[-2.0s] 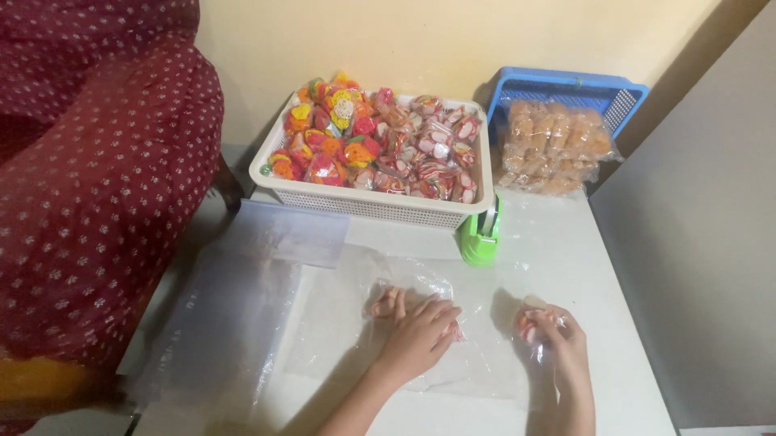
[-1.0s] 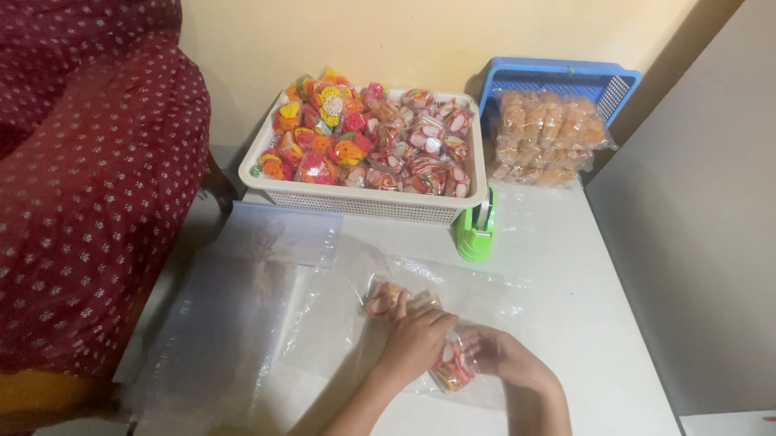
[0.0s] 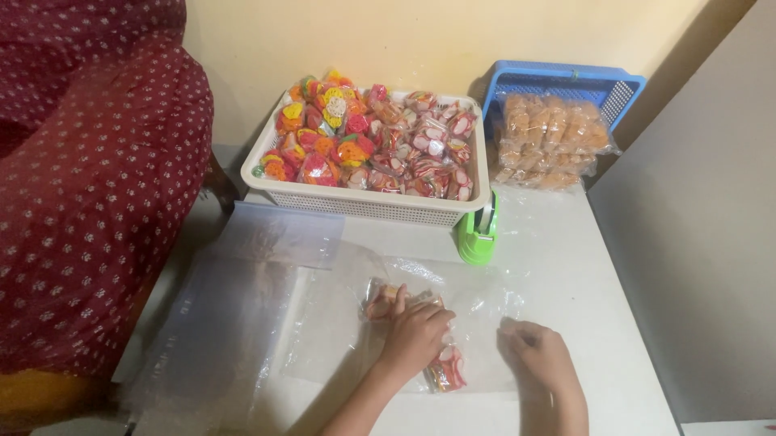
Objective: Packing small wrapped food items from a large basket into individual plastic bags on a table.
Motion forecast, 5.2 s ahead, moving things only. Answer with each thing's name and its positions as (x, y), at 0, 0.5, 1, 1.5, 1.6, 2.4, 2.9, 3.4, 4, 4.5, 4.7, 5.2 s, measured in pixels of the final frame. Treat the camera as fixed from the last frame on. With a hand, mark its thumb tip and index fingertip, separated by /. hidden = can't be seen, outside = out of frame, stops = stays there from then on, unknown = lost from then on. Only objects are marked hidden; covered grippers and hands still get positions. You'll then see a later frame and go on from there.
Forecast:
red-and-white snack packet: (446, 369) (446, 369) (446, 369) (446, 369) (446, 369) (446, 369) (446, 369) (446, 369) (410, 380) (394, 370) stops
red-and-white snack packet: hidden hidden hidden (456, 185) (457, 185) (542, 321) (542, 336) (482, 344) (444, 369) (437, 369) stops
red-and-white snack packet: (427, 309) (430, 325) (430, 325) (430, 325) (430, 325) (436, 334) (430, 315) (430, 316) hidden hidden hidden (407, 320)
left hand: (437, 328)/(452, 321) (441, 279)/(450, 273) (446, 198)/(450, 186) (451, 202)/(457, 189) (452, 203)/(461, 187) (451, 369)/(454, 311) (439, 339)/(447, 321) (429, 335)/(446, 323) (429, 328)/(443, 327) (435, 323)/(444, 322) (433, 299)/(441, 300) (413, 199)/(424, 187)
right hand: (510, 333)/(504, 329) (548, 269)/(543, 271) (463, 197)/(467, 188) (456, 186)/(468, 188) (457, 194)/(468, 186) (556, 321)/(554, 314) (560, 335)/(552, 331) (489, 339)/(502, 337) (464, 357)/(479, 345) (499, 322)/(495, 309) (526, 289)/(525, 268) (444, 203)/(444, 192)

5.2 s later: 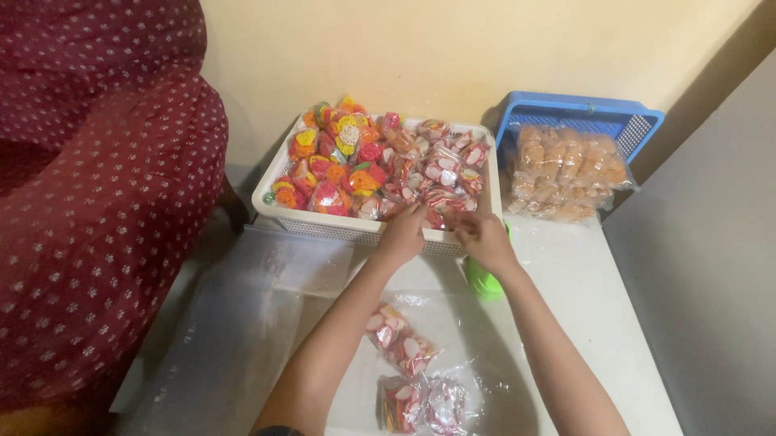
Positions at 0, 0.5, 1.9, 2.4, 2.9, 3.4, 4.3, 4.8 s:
clear plastic bag: (446, 369) (446, 369) (445, 360) (444, 367) (447, 370) (455, 374) (427, 366) (427, 363)
red-and-white snack packet: hidden (440, 214) (492, 381) (470, 372) (455, 371) (458, 397) (380, 360) (383, 335)
red-and-white snack packet: (386, 325) (386, 325) (386, 325) (386, 325) (386, 325) (406, 326) (418, 318) (418, 318)
red-and-white snack packet: (412, 352) (412, 352) (403, 353) (398, 360) (404, 368) (429, 368) (409, 376) (409, 376)
left hand: (422, 228)/(434, 215) (422, 228)/(433, 219) (446, 367)/(459, 368) (452, 380)/(469, 370) (415, 393)/(417, 357) (406, 352)/(414, 327) (346, 336)/(350, 318) (335, 336)/(341, 318)
right hand: (454, 233)/(454, 221) (435, 223)/(442, 212) (505, 370)/(533, 382) (476, 388)/(474, 359) (460, 376)/(452, 324) (469, 393)/(473, 373) (394, 371)/(382, 359) (372, 325)/(384, 314)

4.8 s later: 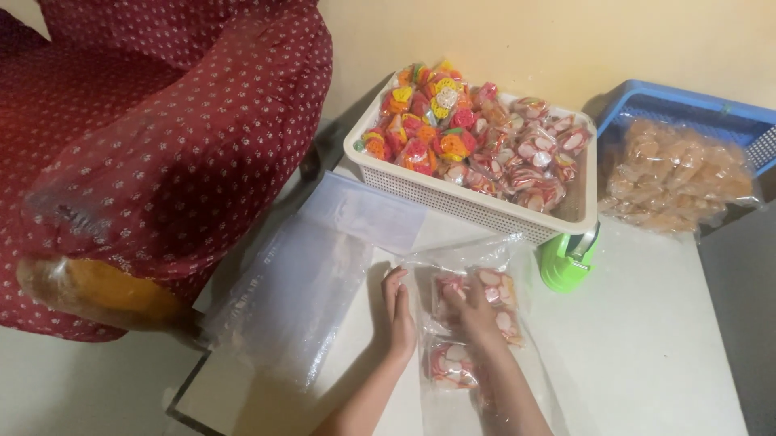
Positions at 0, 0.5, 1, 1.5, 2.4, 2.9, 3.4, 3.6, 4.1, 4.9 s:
red-and-white snack packet: (450, 296) (442, 295) (447, 292) (430, 274) hidden hidden (446, 280) (450, 279) (452, 288) (441, 273)
left hand: (400, 288)/(407, 272) (428, 296)/(429, 278) (447, 290)/(455, 277) (444, 296)/(450, 278) (432, 272)/(445, 264) stops
right hand: (444, 283)/(452, 277) (436, 301)/(451, 290) (427, 302)/(418, 282) (401, 287)/(408, 258) (423, 294)/(426, 274) (445, 306)/(449, 276) (449, 302)/(459, 269) (457, 297)/(463, 276) (461, 300)/(458, 269) (435, 293)/(444, 251)

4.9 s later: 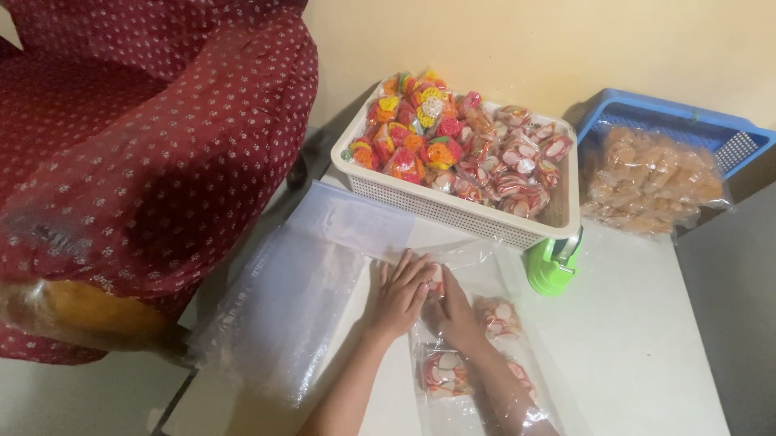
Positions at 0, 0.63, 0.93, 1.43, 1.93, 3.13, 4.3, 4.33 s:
red-and-white snack packet: (498, 319) (498, 319) (498, 319) (498, 319) (498, 319) (484, 305) hidden hidden
left hand: (426, 283)/(437, 268) (433, 286)/(447, 272) (433, 287)/(446, 274) (433, 287)/(446, 274) (434, 289)/(449, 275) (435, 287)/(449, 275) (458, 275)/(465, 270) (458, 275)/(466, 270)
right hand: (426, 300)/(433, 258) (431, 264)/(425, 261) (429, 272)/(431, 265) (433, 277)/(427, 272) (431, 285)/(428, 279) (470, 302)/(471, 301) (439, 302)/(443, 268) (441, 302)/(445, 267)

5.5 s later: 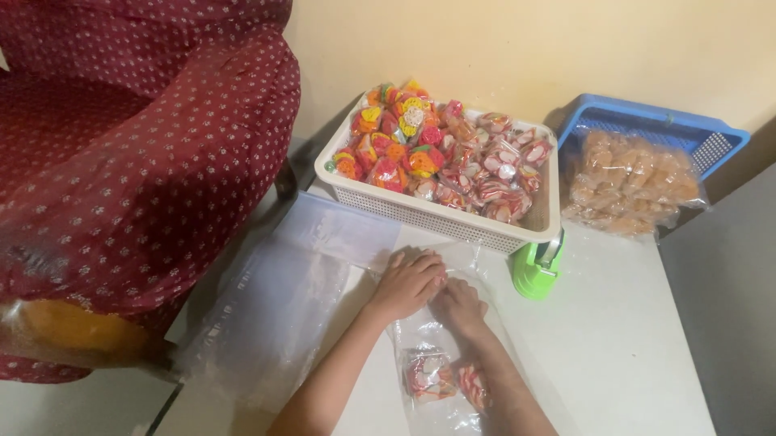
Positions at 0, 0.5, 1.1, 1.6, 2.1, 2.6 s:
red-and-white snack packet: (429, 375) (429, 375) (429, 375) (429, 375) (450, 321) (459, 282)
right hand: (439, 293)/(433, 288) (425, 290)/(433, 284) (435, 298)/(438, 283) (431, 319)/(441, 303) (432, 331)/(454, 321) (446, 289)/(466, 273)

